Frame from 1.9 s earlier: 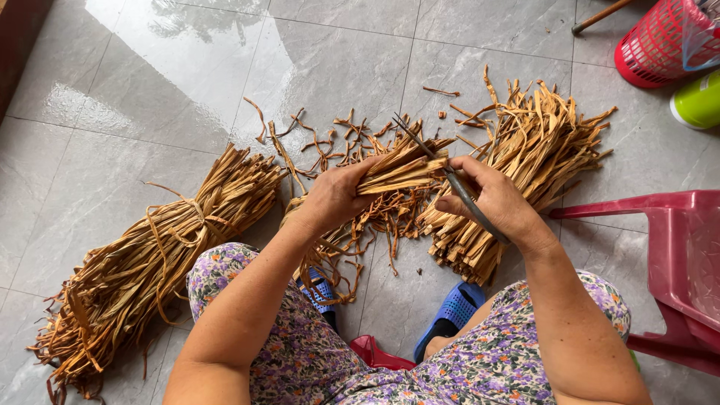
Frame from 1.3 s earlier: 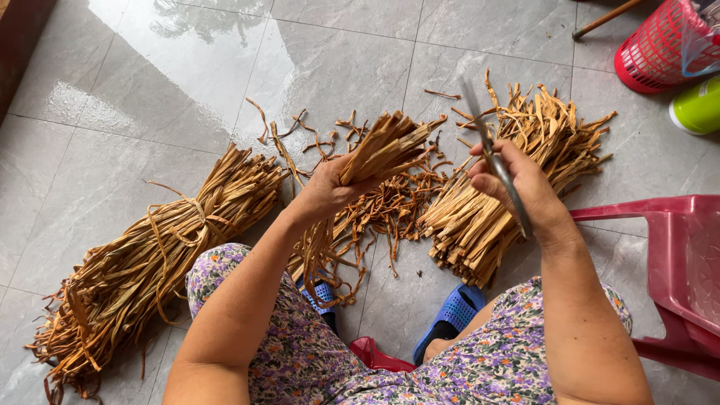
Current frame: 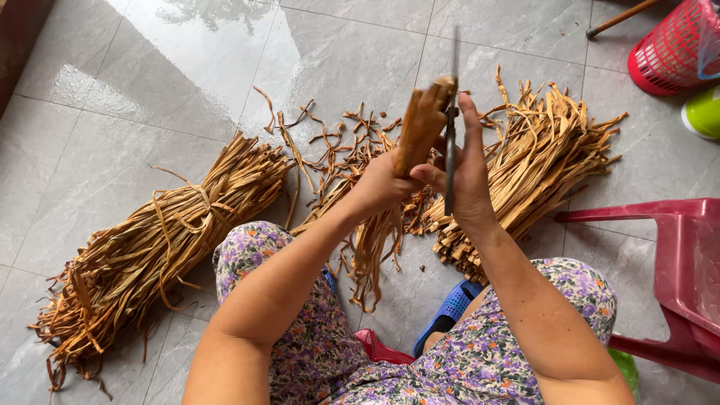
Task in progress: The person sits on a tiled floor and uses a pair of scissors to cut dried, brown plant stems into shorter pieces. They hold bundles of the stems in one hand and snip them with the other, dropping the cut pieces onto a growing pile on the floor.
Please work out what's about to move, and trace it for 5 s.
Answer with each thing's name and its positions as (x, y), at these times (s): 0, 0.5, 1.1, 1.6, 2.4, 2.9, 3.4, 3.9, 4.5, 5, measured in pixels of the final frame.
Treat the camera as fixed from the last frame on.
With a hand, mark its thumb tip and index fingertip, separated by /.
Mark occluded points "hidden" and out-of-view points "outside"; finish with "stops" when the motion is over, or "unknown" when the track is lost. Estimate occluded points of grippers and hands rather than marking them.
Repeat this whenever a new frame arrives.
metal scissors: (451, 121) (605, 135) (586, 143) (533, 174) (588, 171) (467, 181) (474, 168) (451, 185) (448, 184) (495, 161)
thin bunch of dried brown stems: (396, 174) (473, 149) (497, 133) (391, 153) (295, 121) (340, 128) (347, 142) (353, 143) (353, 141) (357, 147)
left hand: (428, 179)/(424, 166) (418, 184)/(416, 168) (433, 151)/(479, 179) (325, 81)/(319, 72) (304, 83)/(323, 88) (363, 130)/(375, 131) (364, 127)/(366, 149) (369, 135)/(371, 153) (368, 134)/(368, 154) (369, 141)/(371, 164)
right hand: (417, 174)/(456, 103) (551, 105)/(593, 75) (537, 105)/(597, 80) (475, 198)/(478, 188) (574, 152)/(567, 140) (463, 209)/(448, 171) (460, 195)/(452, 173) (437, 208)/(435, 180) (432, 209)/(431, 182) (475, 188)/(470, 160)

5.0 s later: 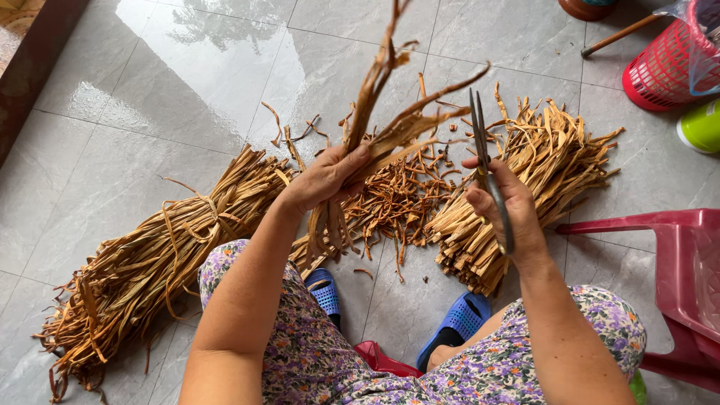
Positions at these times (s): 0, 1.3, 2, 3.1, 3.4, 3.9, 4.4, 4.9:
metal scissors: (485, 169) (484, 177) (494, 174) (494, 189) (472, 180) (472, 183) (476, 172) (462, 192)
thin bunch of dried brown stems: (354, 155) (376, 166) (378, 166) (356, 153) (365, 164) (349, 154) (347, 159) (342, 156)
left hand: (365, 150)/(367, 172) (389, 174)/(392, 155) (391, 180)/(393, 148) (368, 161)/(366, 164) (378, 173)/(380, 166) (356, 159)/(365, 167) (355, 162)/(366, 171) (358, 153)/(367, 167)
right hand: (466, 194)/(462, 169) (470, 201)/(466, 183) (479, 198)/(478, 180) (492, 204)/(476, 192) (466, 197)/(456, 186) (477, 193)/(459, 189) (469, 186)/(458, 184) (449, 211)/(442, 199)

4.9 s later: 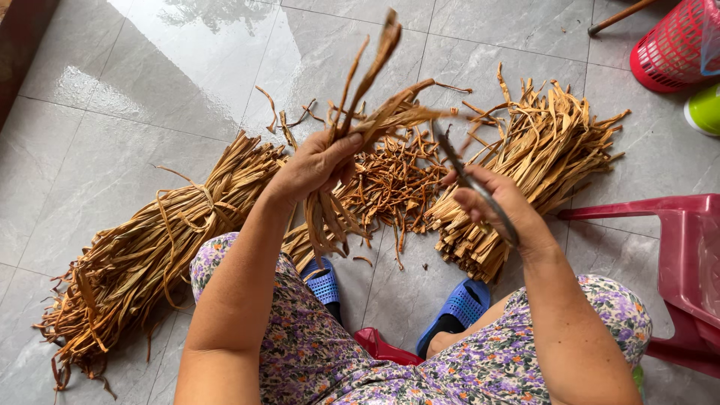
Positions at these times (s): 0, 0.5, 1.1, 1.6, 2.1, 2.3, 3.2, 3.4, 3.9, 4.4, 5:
metal scissors: (465, 178) (471, 193) (444, 197) (447, 199) (447, 197) (440, 188) (437, 188) (435, 193) (434, 194) (428, 190) (409, 215)
thin bunch of dried brown stems: (340, 141) (339, 145) (343, 138) (346, 138) (335, 138) (340, 143) (353, 152) (355, 154) (352, 151) (350, 151) (323, 135)
left hand: (356, 137)/(366, 152) (352, 131)/(360, 159) (354, 127)/(371, 155) (366, 132)/(377, 136) (352, 122)/(355, 140) (354, 121)/(361, 142) (375, 138)/(380, 150) (383, 148)/(389, 151) (382, 149)/(386, 148) (378, 145)/(381, 147) (350, 125)/(352, 128)
right hand: (451, 198)/(444, 185) (462, 216)/(460, 205) (430, 221)/(433, 202) (431, 221)/(435, 200) (436, 220)/(436, 200) (423, 217)/(432, 188) (414, 211)/(434, 178) (413, 215)/(432, 177) (414, 219)/(432, 180) (412, 214)/(421, 186) (426, 208)/(392, 218)

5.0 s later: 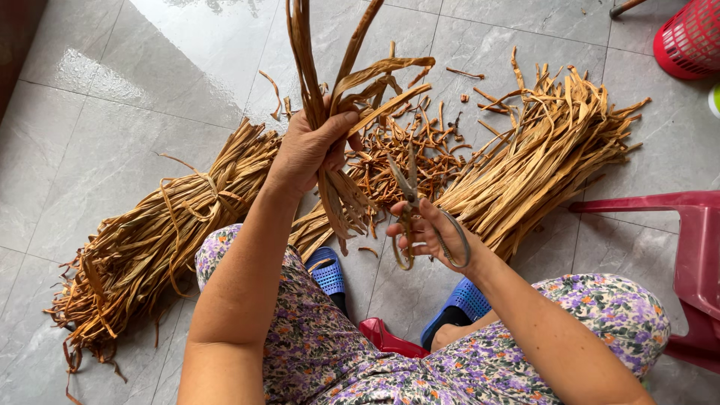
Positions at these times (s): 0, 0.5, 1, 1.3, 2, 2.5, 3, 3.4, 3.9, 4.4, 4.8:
metal scissors: (414, 207) (419, 186) (443, 166) (457, 149) (391, 191) (407, 174) (388, 185) (525, 147) (705, 149) (655, 122) (626, 115)
thin bunch of dried brown stems: (324, 126) (322, 132) (294, 127) (305, 138) (311, 141) (321, 142) (367, 141) (496, 148) (589, 155) (514, 160) (522, 159)
left hand: (352, 115)/(354, 118) (351, 127)/(357, 125) (322, 121)/(329, 119) (334, 139)/(340, 134) (334, 152)/(346, 149) (339, 140)/(348, 147) (350, 114)/(359, 119) (466, 197)/(447, 126) (493, 225)/(488, 199) (475, 232)/(456, 214) (485, 223)/(468, 198)
right hand: (431, 199)/(397, 210) (433, 172)/(407, 192) (457, 161)/(420, 174) (485, 147)/(434, 157) (408, 182)/(369, 194) (406, 163)/(385, 170) (360, 206)/(375, 160) (479, 138)/(493, 105) (677, 94)/(695, 98) (631, 126)/(642, 118) (603, 122)/(614, 108)

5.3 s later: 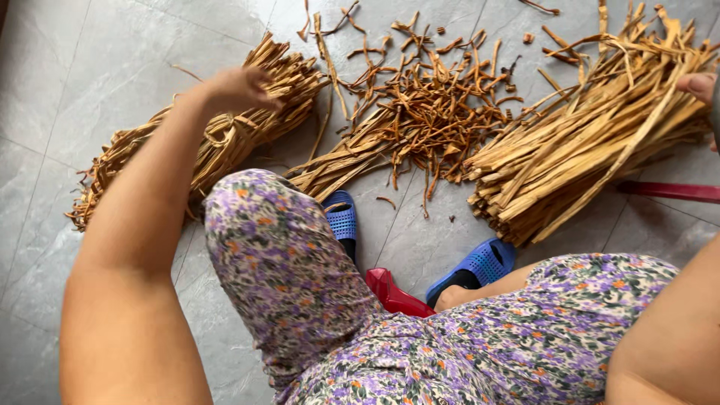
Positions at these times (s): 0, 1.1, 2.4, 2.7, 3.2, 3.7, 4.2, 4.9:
metal scissors: (716, 107) (627, 53) (505, 90) (539, 90) (594, 78) (610, 58) (635, 51) (618, 93)
thick bunch of dried brown stems: (343, 161) (344, 160) (466, 82) (505, 59) (554, 90) (579, 74) (590, 55) (542, 120)
single dried stem strand: (328, 62) (328, 62) (328, 62) (328, 62) (328, 62) (331, 29) outside hidden
left hand: (283, 111)/(273, 84) (344, 179)/(334, 167) outside outside (363, 57)/(361, 37) (357, 75)/(357, 72) (354, 42)/(352, 43) (489, 132)/(485, 129)
right hand: (651, 86)/(675, 51) (621, 96)/(633, 43) (476, 136)/(471, 35) (467, 92)/(480, 59) (533, 72)/(531, 61) (552, 54)/(558, 44) (572, 39)/(568, 35) (564, 86)/(549, 66)

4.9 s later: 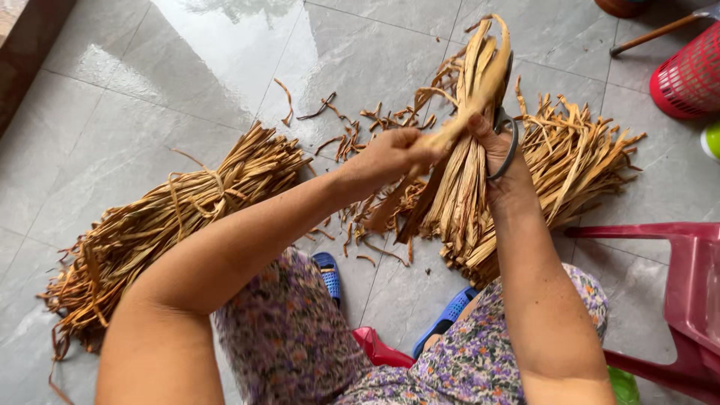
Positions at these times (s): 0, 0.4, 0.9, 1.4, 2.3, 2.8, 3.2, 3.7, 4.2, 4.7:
metal scissors: (504, 124) (448, 140) (437, 140) (431, 139) (463, 171) (466, 194) (459, 195) (430, 197) (485, 136) (503, 121)
thick bunch of dried brown stems: (467, 146) (425, 161) (416, 178) (395, 179) (452, 160) (433, 169) (425, 179) (389, 180) stops
left hand: (435, 157)/(433, 160) (419, 169)/(416, 145) (435, 185)/(422, 153) (410, 186)/(411, 176) (392, 157)/(412, 174) (398, 216)/(411, 181) (389, 197)/(403, 134) (409, 174)/(412, 174) (409, 178)/(411, 174) (411, 189)/(415, 180)
right hand: (472, 118)/(464, 117) (420, 146)/(419, 137) (425, 138)/(421, 154) (426, 174)/(432, 128) (427, 180)/(427, 169) (426, 190)/(420, 168) (417, 194)/(415, 183) (398, 203)/(400, 180) (427, 164)/(467, 128) (451, 144)/(479, 119)

